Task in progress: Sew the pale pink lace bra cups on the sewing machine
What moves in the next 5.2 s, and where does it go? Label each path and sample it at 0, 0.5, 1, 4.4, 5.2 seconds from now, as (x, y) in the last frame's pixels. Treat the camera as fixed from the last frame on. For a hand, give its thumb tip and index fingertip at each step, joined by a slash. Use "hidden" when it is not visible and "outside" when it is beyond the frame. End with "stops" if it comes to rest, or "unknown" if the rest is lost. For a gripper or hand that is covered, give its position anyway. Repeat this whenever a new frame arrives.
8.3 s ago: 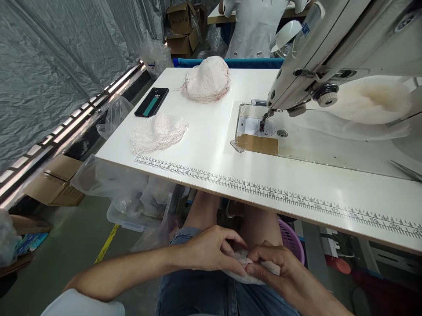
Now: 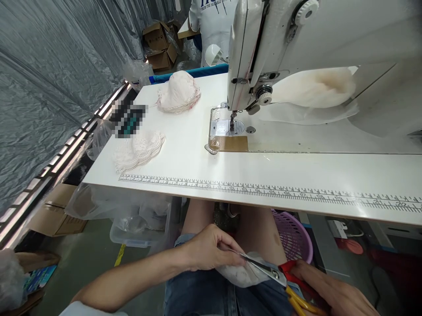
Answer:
pale pink lace bra cup: (243, 272) (242, 275) (237, 273) (232, 258) (228, 259)
red and yellow handled scissors: hidden hidden (289, 270) (355, 174) (355, 174)
left hand: (249, 265)/(249, 259) (251, 266)/(249, 259) (246, 270)/(245, 259) (237, 264)/(236, 248) (228, 259)/(233, 252)

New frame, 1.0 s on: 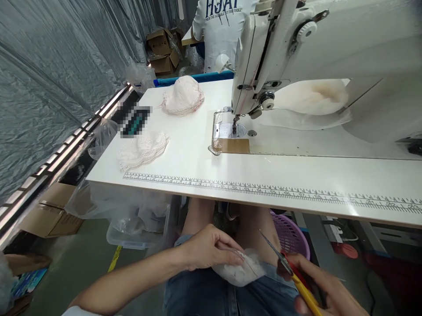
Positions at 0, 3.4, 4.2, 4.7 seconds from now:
pale pink lace bra cup: (240, 269) (236, 254) (232, 256) (233, 258)
red and yellow handled scissors: (289, 268) (350, 174) stops
left hand: (249, 265)/(247, 256) (241, 259)/(239, 245) (233, 254)/(236, 249) (232, 260)/(236, 251)
right hand: (286, 293)/(275, 265) (243, 265)/(245, 246) (235, 251)/(245, 260) (234, 244)/(244, 258)

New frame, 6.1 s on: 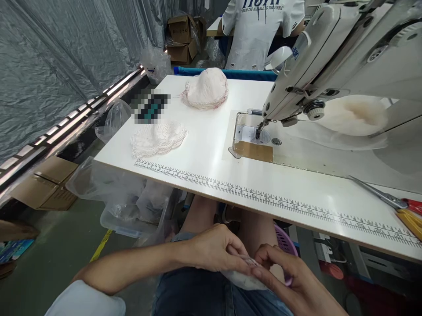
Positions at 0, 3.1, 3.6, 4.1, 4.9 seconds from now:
pale pink lace bra cup: (248, 274) (259, 288) (254, 283) (245, 265) (225, 245)
left hand: (259, 275)/(251, 272) (276, 290)/(264, 280) (267, 287)/(262, 273) (257, 267)/(255, 260) (229, 247)/(232, 240)

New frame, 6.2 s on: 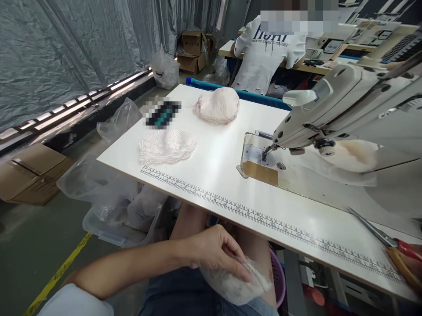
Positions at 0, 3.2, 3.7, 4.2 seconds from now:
pale pink lace bra cup: (237, 283) hidden (219, 98) (222, 108)
left hand: (258, 284)/(253, 273) (260, 239)/(253, 234) (212, 78)/(208, 75) (220, 101)/(218, 97)

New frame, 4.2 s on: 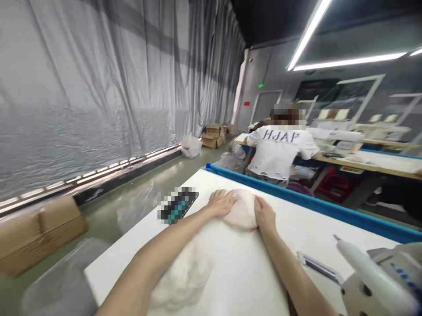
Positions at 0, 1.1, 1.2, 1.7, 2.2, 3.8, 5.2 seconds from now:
pale pink scalloped lace piece: (185, 274) (176, 281) (176, 278) (140, 250) outside outside outside
left hand: (239, 201)/(236, 194) (188, 261)/(190, 267) (187, 255)/(186, 256) (142, 229)/(143, 235) outside unknown
right hand: (254, 195)/(256, 192) (199, 264)/(209, 286) (201, 268)/(212, 292) (244, 298)/(237, 310) unknown

